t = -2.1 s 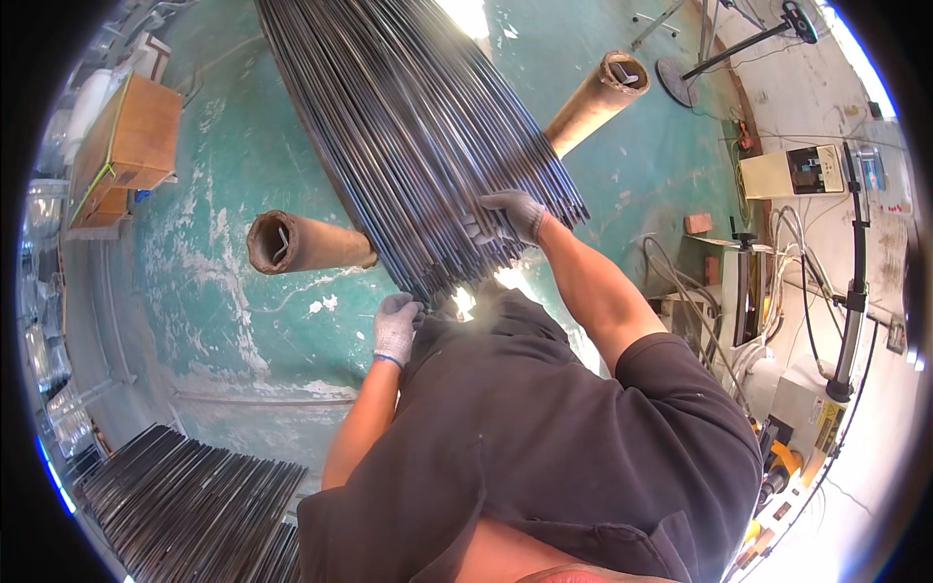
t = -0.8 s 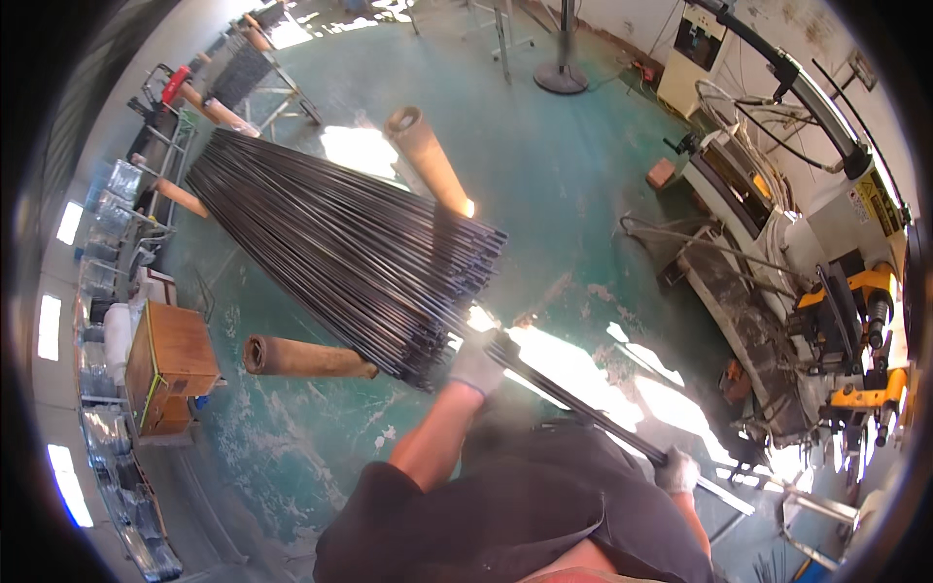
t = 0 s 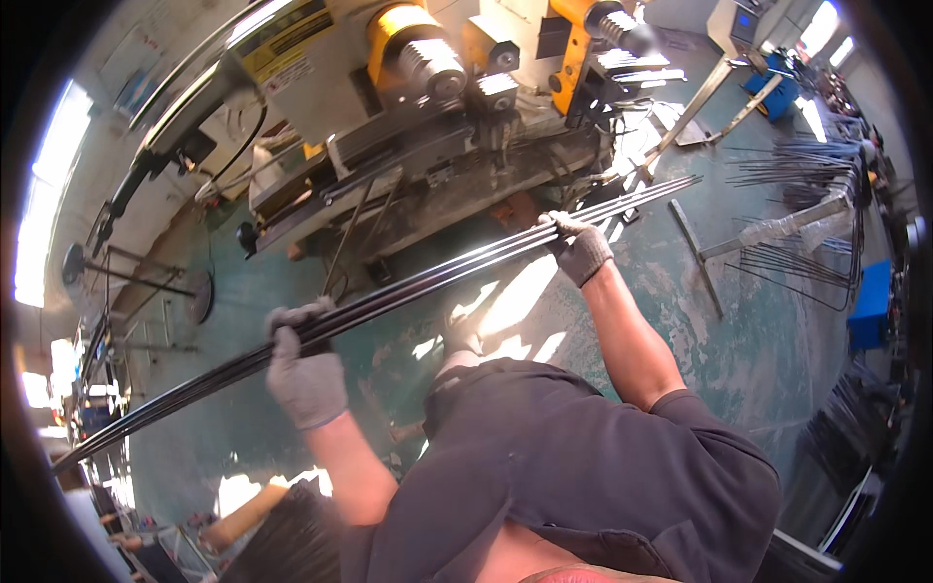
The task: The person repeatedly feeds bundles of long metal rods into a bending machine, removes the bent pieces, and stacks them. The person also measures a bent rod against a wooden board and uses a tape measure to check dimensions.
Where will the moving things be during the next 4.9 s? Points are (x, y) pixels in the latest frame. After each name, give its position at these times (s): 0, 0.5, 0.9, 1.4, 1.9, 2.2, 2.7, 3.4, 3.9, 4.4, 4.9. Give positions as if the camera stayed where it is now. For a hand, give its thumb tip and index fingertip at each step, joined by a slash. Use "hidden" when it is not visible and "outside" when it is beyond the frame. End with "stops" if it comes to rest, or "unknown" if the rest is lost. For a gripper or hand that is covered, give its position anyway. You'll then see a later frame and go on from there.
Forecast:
bundle of long metal rods: (430, 280) (483, 127) (522, 84) (503, 96) (490, 100) (486, 108) (454, 128) (342, 186) (396, 150) (525, 152) (525, 152)
left hand: (275, 340)/(278, 317) (226, 212)/(240, 206) (268, 187)/(283, 180) (283, 185)/(304, 185) (271, 198)/(285, 191) (292, 200)/(305, 193) (246, 251)/(264, 256) (141, 351)/(145, 344) (137, 345)/(144, 338) (221, 364)/(224, 352) (327, 280)/(333, 281)
right hand: (556, 221)/(551, 215) (588, 97)/(584, 100) (578, 61)/(572, 66) (523, 74)/(519, 92) (567, 65)/(565, 65) (518, 98)/(516, 85) (569, 74)/(559, 81) (574, 243)/(565, 254) (515, 210)/(518, 223) (513, 243)/(512, 251) (569, 220)/(569, 229)

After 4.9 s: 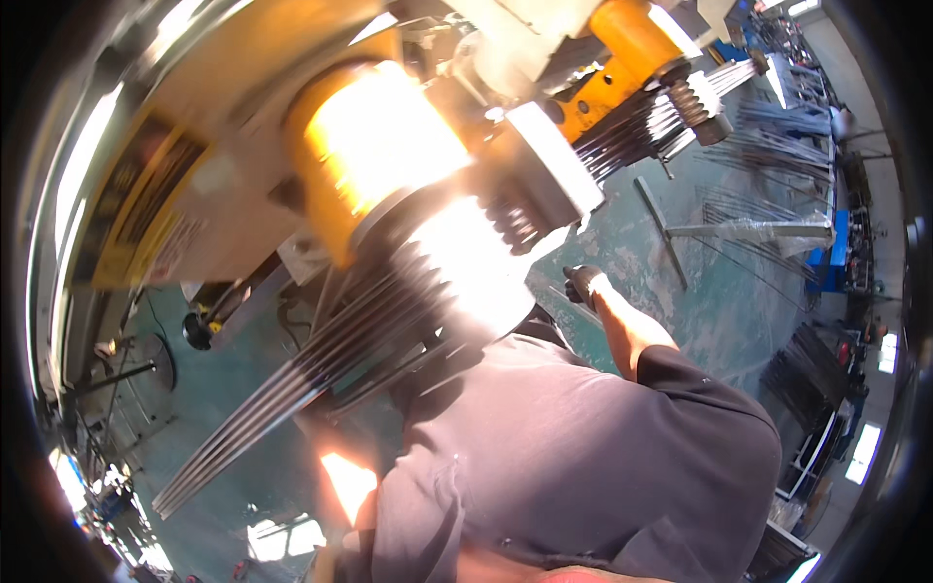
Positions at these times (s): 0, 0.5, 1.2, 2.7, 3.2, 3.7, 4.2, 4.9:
bundle of long metal rods: (532, 204) (532, 204) (511, 130) (583, 150) (590, 157) (584, 152) (572, 154) (578, 170)
left hand: (317, 394)/(321, 387) (357, 346)/(369, 338) (309, 376)/(323, 364) unknown
right hand: (563, 267)/(563, 276) (580, 300)/(580, 307) (628, 125)/(596, 128) (617, 92)/(610, 90) (617, 94)/(609, 91) (614, 92)/(606, 91) (602, 92)/(592, 91) (594, 107)/(584, 110)

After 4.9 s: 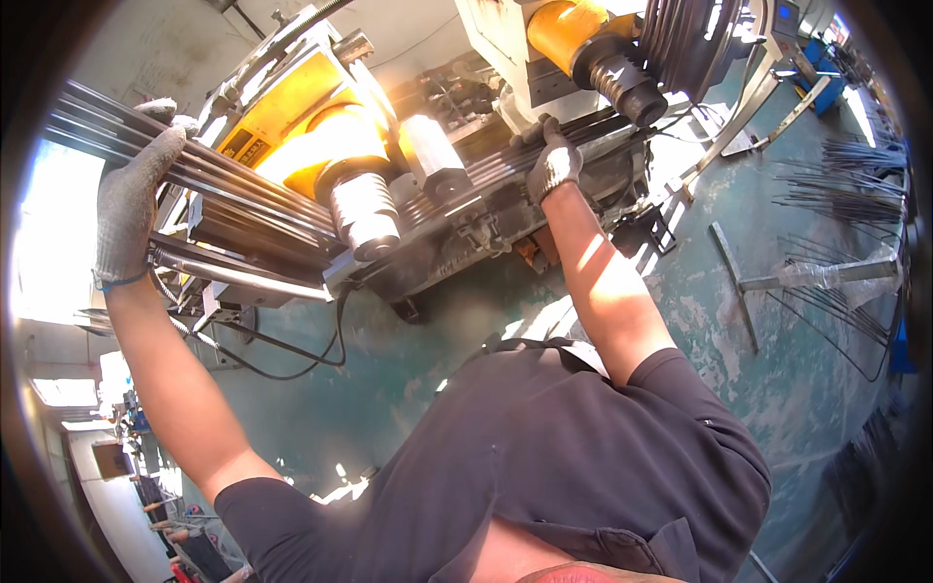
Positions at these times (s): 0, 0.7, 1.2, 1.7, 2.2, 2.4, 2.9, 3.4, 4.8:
bundle of long metal rods: (500, 166) (503, 161) (512, 161) (736, 274) (855, 346) (872, 335) (898, 279) hidden hidden
left hand: (171, 133)/(169, 109) (180, 113)/(171, 109) (169, 128)/(174, 129) (310, 426)/(272, 384) (644, 372)/(650, 374) (718, 366)/(716, 366) (768, 286)/(757, 280) (770, 337)/(758, 336) (483, 575)/(478, 573)
right hand: (552, 119)/(541, 122) (544, 123)/(534, 132) (538, 122)/(530, 132) (715, 229)/(705, 235) (874, 294)/(866, 297) (889, 284)/(888, 284) (899, 248)/(899, 248) (871, 257)/(874, 266) (473, 429)/(473, 416)

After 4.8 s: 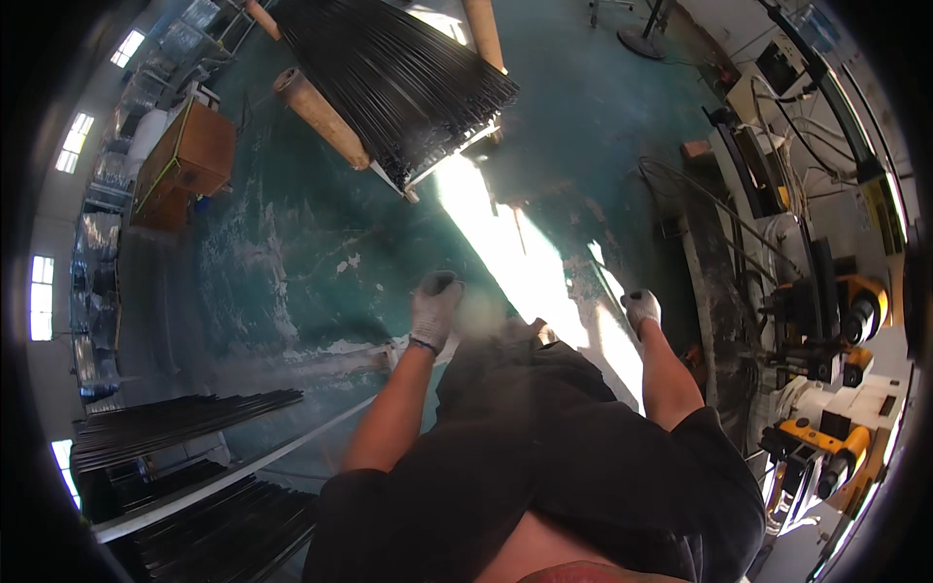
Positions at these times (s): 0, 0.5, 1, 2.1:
left hand: (457, 284)/(456, 276) (309, 73)/(305, 67) (308, 61)/(304, 57) (307, 60)/(304, 58)
right hand: (623, 297)/(630, 297) (458, 135)/(481, 118) (419, 121)/(441, 106) (414, 84)/(416, 94)

